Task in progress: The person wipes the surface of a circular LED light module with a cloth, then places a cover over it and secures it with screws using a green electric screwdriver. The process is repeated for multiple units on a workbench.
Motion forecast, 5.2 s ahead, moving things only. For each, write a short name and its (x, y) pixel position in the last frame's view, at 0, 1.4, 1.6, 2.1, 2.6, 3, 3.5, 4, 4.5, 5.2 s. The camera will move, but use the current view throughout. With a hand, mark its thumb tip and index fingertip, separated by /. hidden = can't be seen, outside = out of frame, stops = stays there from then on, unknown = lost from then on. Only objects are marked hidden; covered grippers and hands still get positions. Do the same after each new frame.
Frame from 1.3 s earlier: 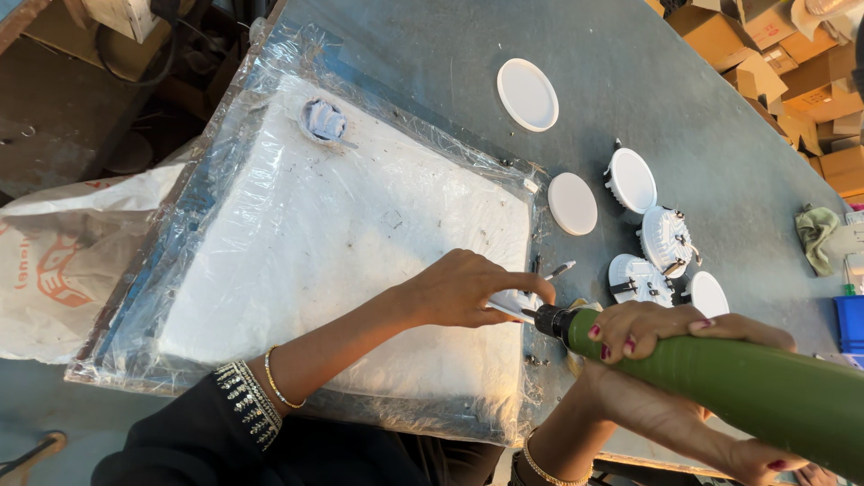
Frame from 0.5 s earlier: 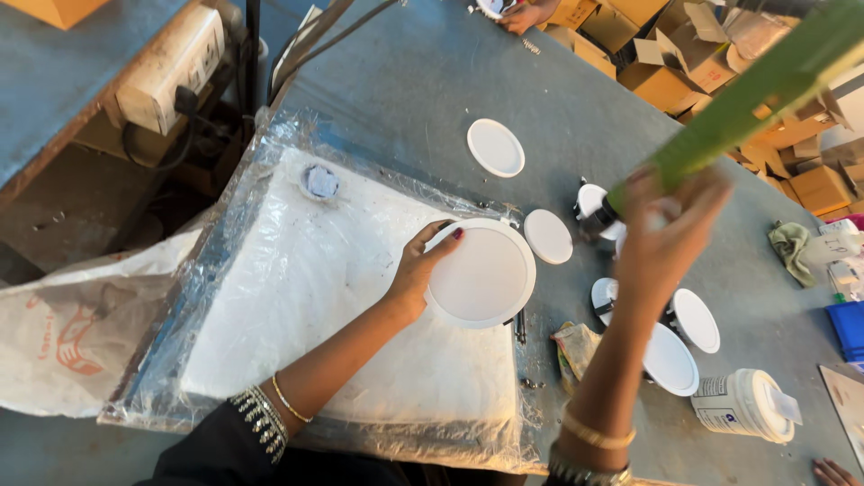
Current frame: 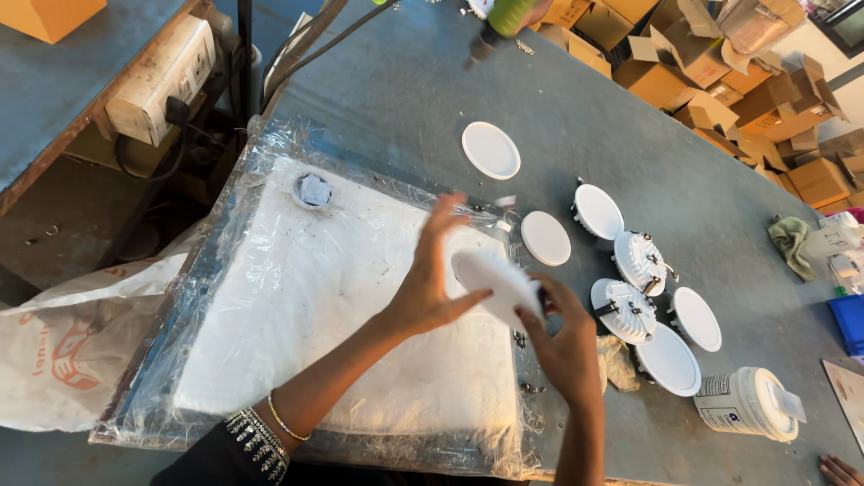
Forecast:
green electric screwdriver: (510, 16) (510, 16) (510, 16) (510, 16) (510, 16) (510, 16) (510, 16) (510, 16) (510, 16) (679, 322)
round white LED light module: (499, 288) (491, 345) (489, 340) (491, 339) (501, 344) (501, 346) (503, 346) (503, 339) stops
left hand: (484, 290)/(458, 226) (496, 365)/(536, 360) (500, 363)/(536, 354) (503, 363)/(529, 346) (500, 355)/(525, 332) (500, 358)/(530, 336) (506, 360)/(534, 335) (504, 358)/(532, 328) (503, 355)/(527, 330) (506, 354)/(525, 325)
right hand: (515, 313)/(526, 279) (502, 286)/(495, 281) (484, 286)/(481, 278) (481, 283)/(479, 275) (533, 355)/(527, 344) (527, 358)/(519, 348) (526, 354)/(518, 336) (551, 332)/(539, 324) (688, 114)/(694, 69) (806, 378)/(682, 307)

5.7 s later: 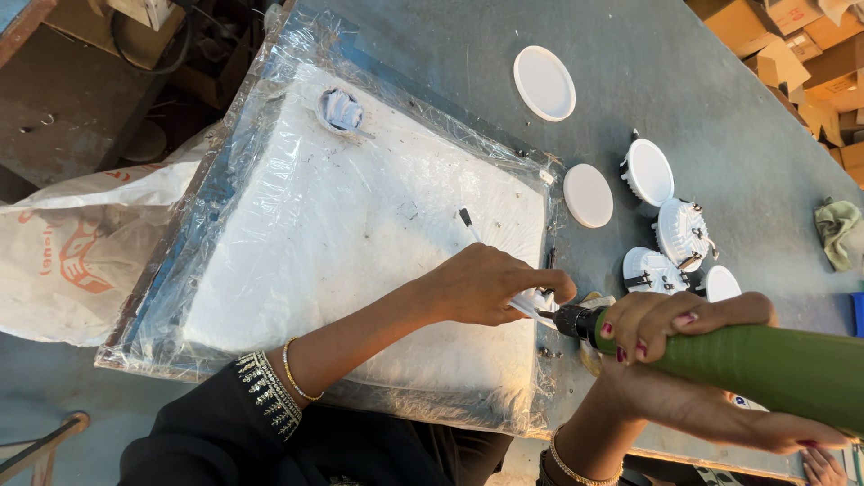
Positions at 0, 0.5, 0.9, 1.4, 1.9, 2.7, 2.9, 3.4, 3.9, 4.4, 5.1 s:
green electric screwdriver: (736, 360) (727, 373) (720, 382) outside (717, 10) stops
round white LED light module: (532, 302) (533, 305) (531, 301) (524, 251) (501, 233) (692, 337) (679, 332) (698, 339) stops
left hand: (526, 320)/(560, 293) (529, 317)/(564, 299) (533, 319)/(556, 297) (516, 262)/(521, 199) (438, 169)/(462, 174) (434, 180)/(446, 208) (435, 182)/(448, 209) (452, 204)/(469, 222) (436, 163)/(459, 149) (444, 174)/(467, 155) (460, 191)/(475, 172)
right hand: (811, 447)/(698, 325) (777, 451)/(686, 338) (780, 478)/(665, 352) outside/(795, 186) (514, 245)/(521, 212) (653, 353)/(689, 342) (651, 352)/(678, 329) (593, 319)/(610, 300) (504, 176)/(496, 163) (491, 183)/(465, 182) (489, 179)/(454, 197)

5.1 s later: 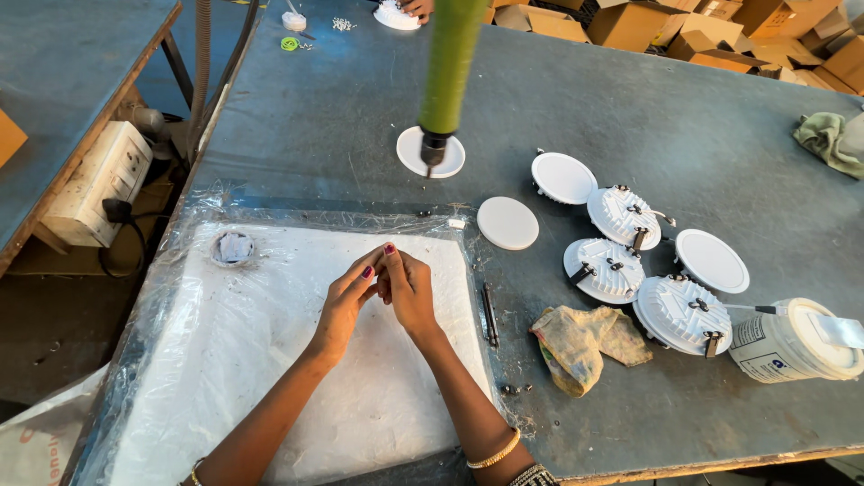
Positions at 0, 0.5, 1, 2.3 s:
left hand: (366, 269)/(385, 247) (380, 275)/(387, 246) (383, 278)/(387, 247) (387, 282)/(383, 250)

